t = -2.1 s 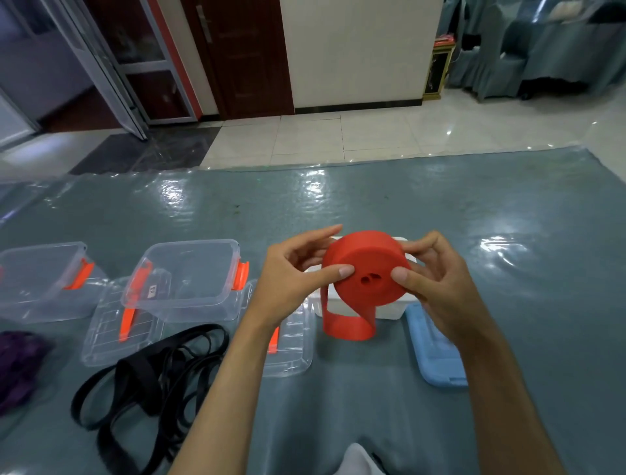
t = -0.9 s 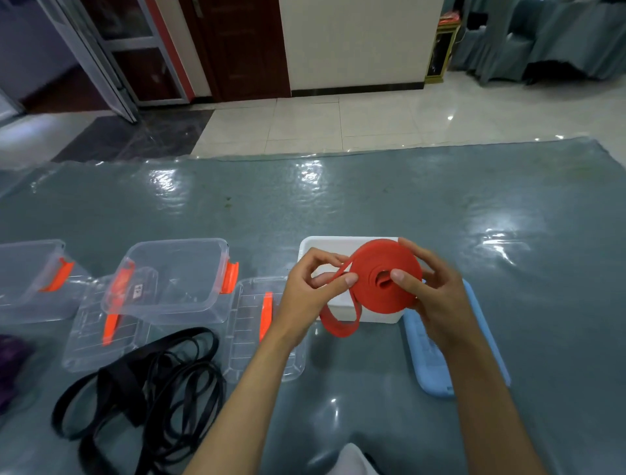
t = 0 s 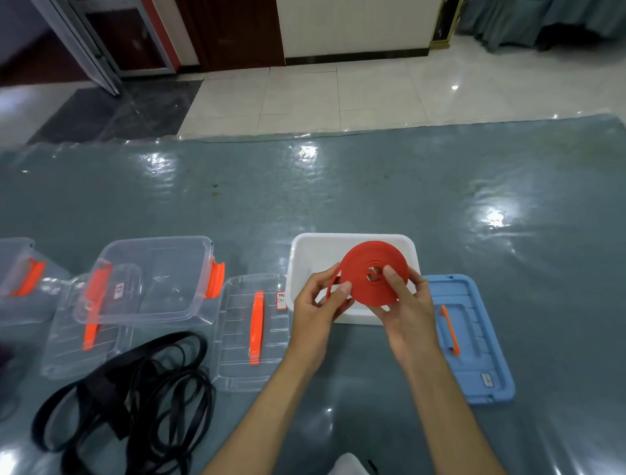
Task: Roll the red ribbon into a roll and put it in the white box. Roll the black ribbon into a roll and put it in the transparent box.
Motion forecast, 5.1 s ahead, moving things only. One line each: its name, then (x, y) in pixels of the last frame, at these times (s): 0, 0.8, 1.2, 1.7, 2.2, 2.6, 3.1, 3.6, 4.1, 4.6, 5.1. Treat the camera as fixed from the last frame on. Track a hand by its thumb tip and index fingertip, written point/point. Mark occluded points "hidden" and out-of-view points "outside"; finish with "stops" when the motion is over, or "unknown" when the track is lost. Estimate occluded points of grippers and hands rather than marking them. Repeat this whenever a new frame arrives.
red ribbon: (374, 273) (359, 271) (353, 282) (350, 281) stops
black ribbon: (171, 416) (171, 416) (171, 416) (171, 416) (171, 416) (171, 416) (171, 416) (174, 410) (153, 412) (121, 386) (84, 379)
black ribbon: (106, 394) (106, 394) (106, 394) (106, 394) (106, 394) (106, 394) (106, 394) (72, 406) (11, 426) outside outside
left hand: (347, 281)/(340, 263) (340, 267)/(334, 260) (337, 277)/(336, 271) (335, 276)/(331, 269) (311, 310)/(314, 303) (226, 398)/(231, 388) (117, 425)/(127, 415) (70, 432)/(83, 425) (74, 408)/(94, 405) (67, 411)/(85, 381) (46, 344)/(46, 334)
right hand: (382, 270)/(396, 265) (371, 277)/(375, 270) (358, 288)/(362, 291) (363, 285)/(359, 289) (368, 315)/(362, 303) (319, 388)/(315, 383) (223, 432)/(229, 417) (171, 464)/(177, 447) (155, 438)/(145, 440) (92, 391)/(70, 385) (45, 375)/(66, 376)

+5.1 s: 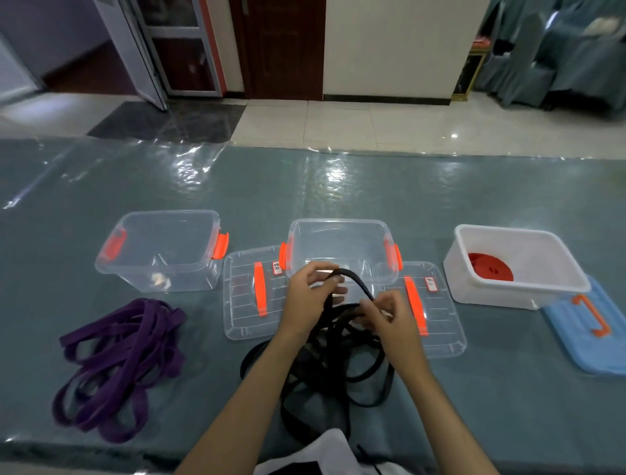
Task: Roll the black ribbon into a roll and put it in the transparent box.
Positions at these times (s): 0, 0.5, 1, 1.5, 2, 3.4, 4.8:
black ribbon: (344, 318) (350, 275) (349, 168) (354, 187) (348, 203) (340, 203) (356, 197)
left hand: (338, 280)/(338, 272) (349, 205)/(348, 198) (349, 119)/(335, 102) (348, 182)/(347, 170) (351, 200)/(351, 190) (341, 196)/(330, 177) (348, 198)/(344, 176)
right hand: (362, 299)/(371, 304) (347, 239)/(351, 242) (348, 131)/(353, 120) (358, 160)/(360, 160) (362, 186)/(367, 179) (354, 196)/(357, 186) (366, 182)/(369, 174)

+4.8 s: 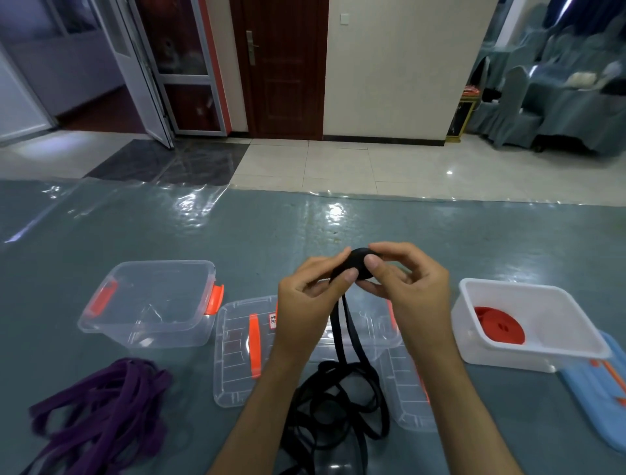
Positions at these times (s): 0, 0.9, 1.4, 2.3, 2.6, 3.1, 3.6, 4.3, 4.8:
black ribbon: (358, 263) (360, 266) (366, 261) (367, 265) (369, 268) (361, 273) (348, 279) stops
left hand: (350, 272)/(346, 248) (348, 272)/(346, 248) (353, 270)/(350, 248) (355, 270)/(354, 247) (357, 275)/(352, 259) (345, 270)/(348, 250) (340, 271)/(333, 248) (339, 269)/(329, 240) (339, 274)/(332, 258)
right hand: (370, 258)/(372, 250) (366, 266)/(377, 264) (375, 255)/(380, 251) (375, 264)/(379, 254) (376, 256)/(381, 245) (367, 271)/(377, 264) (357, 273)/(374, 269) (356, 268)/(374, 265) (357, 267)/(368, 252)

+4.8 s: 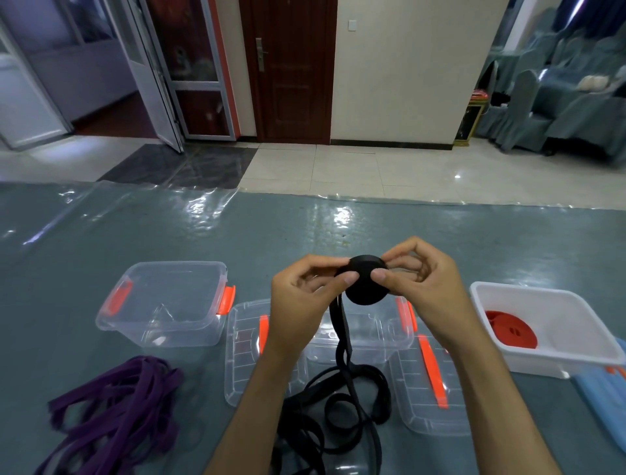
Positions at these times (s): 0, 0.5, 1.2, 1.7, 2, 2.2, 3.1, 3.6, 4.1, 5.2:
black ribbon: (365, 279) (362, 277) (366, 283) (368, 285) (350, 295) (362, 279) (377, 251) (373, 242) (374, 270) (368, 293)
left hand: (351, 275)/(345, 258) (346, 270)/(343, 255) (355, 270)/(347, 244) (355, 274)/(355, 262) (345, 277)/(336, 262) (338, 281)/(341, 260) (352, 239)/(359, 214) (355, 233)/(350, 190) (354, 250)/(352, 232) (347, 278)/(346, 250)
right hand: (371, 268)/(381, 253) (369, 267)/(380, 252) (367, 274)/(379, 248) (372, 273)/(375, 259) (359, 285)/(370, 276) (376, 272)/(377, 250) (375, 251)/(389, 228) (374, 239)/(397, 211) (374, 267)/(386, 217) (369, 289)/(379, 252)

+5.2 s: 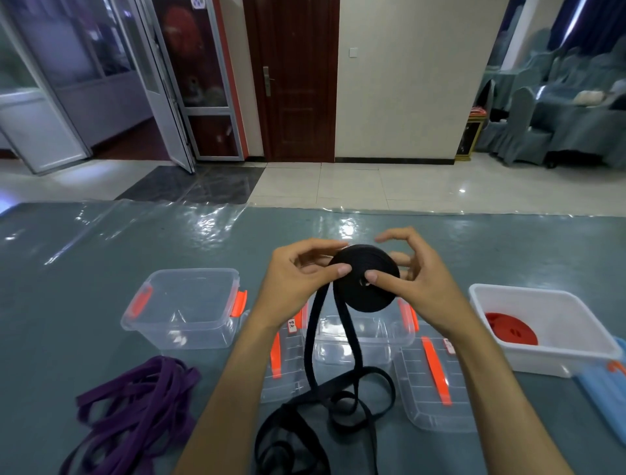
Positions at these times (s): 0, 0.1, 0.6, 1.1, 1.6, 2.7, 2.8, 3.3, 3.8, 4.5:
black ribbon: (366, 278) (367, 280) (365, 282) (359, 275) (350, 280) (353, 297) (351, 303) (371, 295) (395, 293) (362, 312)
left hand: (347, 266)/(346, 242) (347, 265)/(347, 247) (348, 270)/(350, 247) (339, 271)/(338, 257) (341, 267)/(332, 255) (332, 291)/(335, 272) (332, 295)/(334, 275) (328, 312)/(327, 291) (307, 298)/(307, 291) (339, 300)/(340, 286)
right hand: (366, 275)/(374, 243) (367, 277)/(364, 241) (362, 277)/(367, 249) (361, 269)/(378, 252) (357, 257)/(349, 247) (354, 288)/(357, 268) (350, 290)/(356, 273) (373, 274)/(371, 261) (405, 272)/(406, 260) (360, 294)/(355, 281)

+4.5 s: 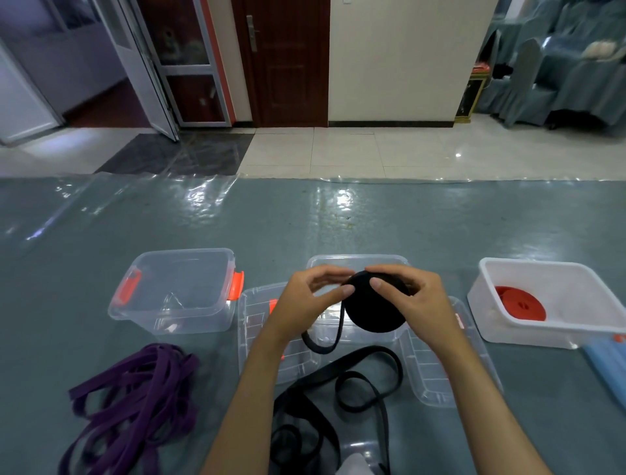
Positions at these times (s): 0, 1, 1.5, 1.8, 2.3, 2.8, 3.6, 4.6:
black ribbon: (376, 301) (368, 308) (376, 296) (380, 283) (383, 281) (377, 296) (361, 291) (354, 305)
left hand: (350, 287)/(349, 271) (343, 297)/(341, 279) (346, 289)/(338, 284) (355, 294)/(343, 298) (351, 282)/(340, 261) (351, 293)/(346, 281) (343, 285)/(340, 274) (339, 297)/(336, 297)
right hand: (374, 280)/(368, 267) (373, 295)/(379, 273) (379, 285)/(386, 260) (386, 275)/(398, 258) (388, 272)/(400, 261) (394, 277)/(405, 279) (383, 288)/(377, 283) (369, 296)/(371, 296)

